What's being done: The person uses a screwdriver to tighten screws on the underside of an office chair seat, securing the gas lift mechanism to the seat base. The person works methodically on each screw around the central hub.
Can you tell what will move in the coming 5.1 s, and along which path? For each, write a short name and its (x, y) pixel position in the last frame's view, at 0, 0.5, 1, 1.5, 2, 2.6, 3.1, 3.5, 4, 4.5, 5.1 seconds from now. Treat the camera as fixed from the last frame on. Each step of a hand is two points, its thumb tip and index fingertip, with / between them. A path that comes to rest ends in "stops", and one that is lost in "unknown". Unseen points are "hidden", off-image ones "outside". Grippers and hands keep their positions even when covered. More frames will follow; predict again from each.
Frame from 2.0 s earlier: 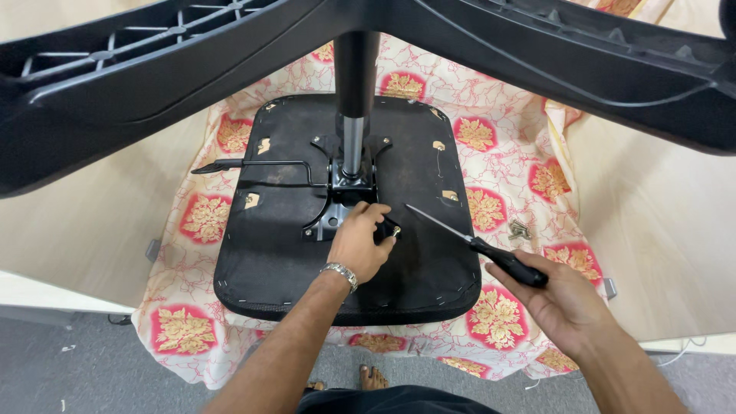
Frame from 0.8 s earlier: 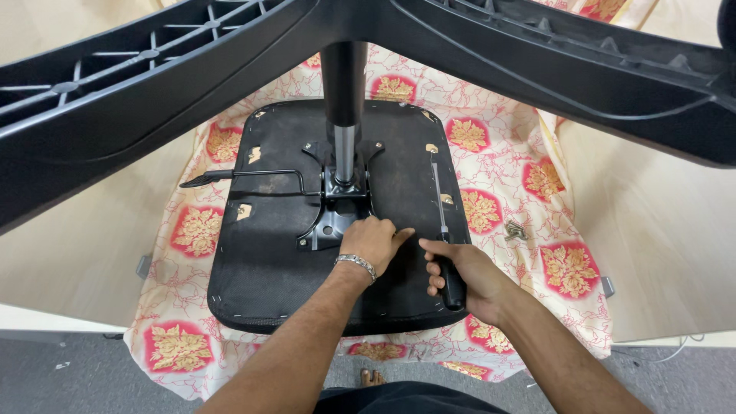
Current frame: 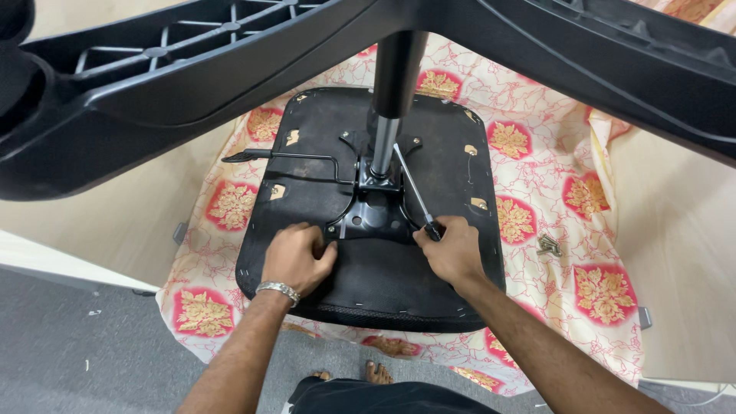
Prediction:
black-handled screwdriver: (430, 223) (431, 229) (429, 227) (494, 234) (553, 254) (470, 245) (410, 236) (359, 187) (317, 172) (308, 169) (293, 183)
black five-star chair base: (412, 9) (412, 9) (412, 9) (412, 9) (412, 9) (424, 0) outside outside stops
small metal screw: (423, 236) (418, 237) (446, 233) (473, 229) (534, 258) hidden hidden hidden hidden hidden hidden
left hand: (336, 243)/(318, 252) (328, 242)/(307, 254) (327, 240)/(308, 253) (327, 240)/(307, 254) (328, 241)/(308, 254) (281, 144)/(270, 115) (246, 82)/(246, 94) (307, 210)/(296, 184) (318, 242)/(305, 200) stops
right hand: (416, 232)/(425, 240) (416, 238)/(426, 230) (420, 231)/(426, 233) (477, 238)/(482, 229) (531, 262)/(543, 262) (480, 273)/(475, 241) (420, 254)/(427, 235) (352, 176)/(368, 157) (312, 151)/(331, 130) (295, 157)/(313, 139) (251, 162)/(277, 170)

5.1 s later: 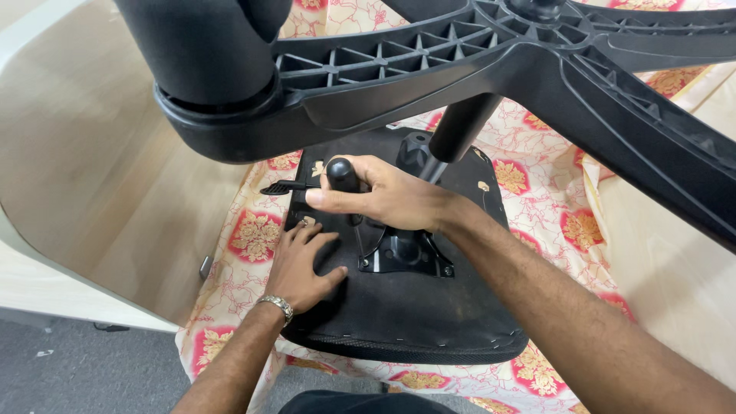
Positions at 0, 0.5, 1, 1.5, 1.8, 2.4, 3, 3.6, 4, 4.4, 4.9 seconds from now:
black-handled screwdriver: (354, 216) (361, 215) (371, 222) (364, 221) (360, 222) (359, 222) (365, 221) (347, 229) (351, 228) (328, 232) (345, 240)
left hand: (344, 270)/(333, 230) (350, 168)/(360, 141) (399, 173)/(366, 161) (387, 172)/(355, 158) (385, 173)/(352, 159) (379, 167)/(345, 158) (357, 186)/(358, 151) (373, 170)/(352, 195) (339, 154)/(349, 191) (279, 171)/(296, 186) (335, 201)/(331, 211)
right hand: (317, 196)/(337, 204) (349, 191)/(342, 167) (363, 217)/(371, 205) (358, 217)/(358, 206) (357, 217)/(353, 204) (355, 216)/(352, 199) (363, 212)/(352, 195) (434, 243)/(439, 230) (433, 281)/(446, 255) stops

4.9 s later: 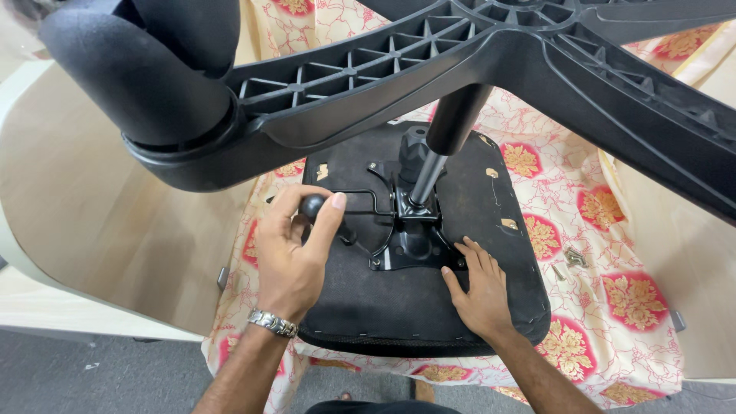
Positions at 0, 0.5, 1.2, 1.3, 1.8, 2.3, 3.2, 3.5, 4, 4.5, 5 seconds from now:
black-handled screwdriver: (345, 237) (371, 228) (383, 227) (387, 229) (373, 214) (367, 218) (369, 224) (367, 227) (356, 227) (346, 229) (353, 231)
left hand: (331, 200)/(329, 210) (399, 160)/(398, 194) (390, 179)/(391, 182) (402, 188)/(392, 184) (385, 190)/(364, 160) (371, 196)/(355, 169) (366, 206)/(364, 180) (364, 207)/(360, 181) (351, 207)/(342, 180) (338, 208)/(325, 188) (359, 210)/(327, 201)

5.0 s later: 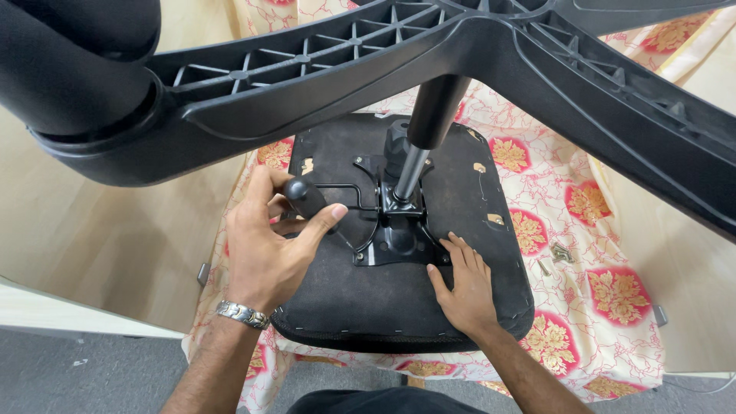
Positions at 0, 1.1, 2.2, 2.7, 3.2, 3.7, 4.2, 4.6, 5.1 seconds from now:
black-handled screwdriver: (329, 225) (327, 219) (352, 219) (331, 228) (336, 211) (338, 209) (343, 199) (356, 202) (344, 219)
left hand: (335, 204)/(303, 195) (324, 171)/(293, 189) (372, 162)/(332, 180) (309, 133)/(319, 186) (328, 134)/(321, 182) (325, 135)/(319, 185) (306, 140)/(338, 162) (368, 160)/(346, 163) (358, 146)/(342, 171)

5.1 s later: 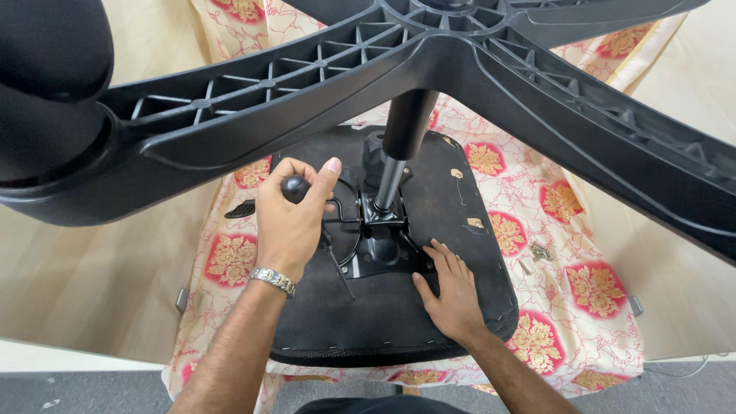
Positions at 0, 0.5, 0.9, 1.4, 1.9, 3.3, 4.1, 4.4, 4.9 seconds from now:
black-handled screwdriver: (324, 239) (298, 226) (306, 225) (316, 217) (319, 220) (308, 227) (299, 232) (313, 220) (329, 224)
left hand: (333, 165)/(319, 191) (276, 153)/(274, 186) (285, 153)/(283, 187) (288, 162)/(296, 160) (312, 151)/(302, 161) (288, 146)/(289, 184) (268, 152)/(273, 189) (266, 158)/(304, 170) (340, 167)/(305, 192)

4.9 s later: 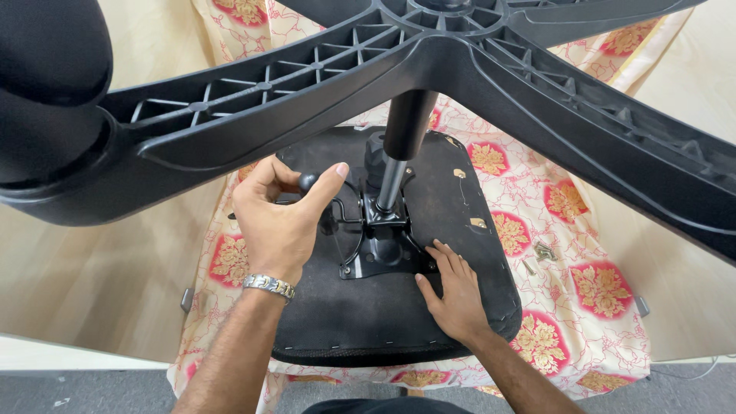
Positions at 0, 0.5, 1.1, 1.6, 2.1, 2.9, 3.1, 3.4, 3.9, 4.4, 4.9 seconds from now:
black-handled screwdriver: (328, 227) (330, 234) (343, 230) (321, 239) (319, 245) (303, 246) (303, 247) (303, 246) (308, 244) stops
left hand: (339, 169)/(304, 194) (361, 180)/(345, 198) (333, 182)/(350, 202) (273, 189)/(306, 198) (265, 196)/(303, 215) (237, 205)/(280, 222) (239, 206)/(281, 222) (241, 203)/(282, 221) (246, 196)/(288, 215) stops
right hand: (421, 277)/(430, 247) (420, 277)/(431, 248) (415, 281)/(433, 248) (423, 287)/(440, 246) (428, 294)/(457, 247) (430, 289)/(459, 248) stops

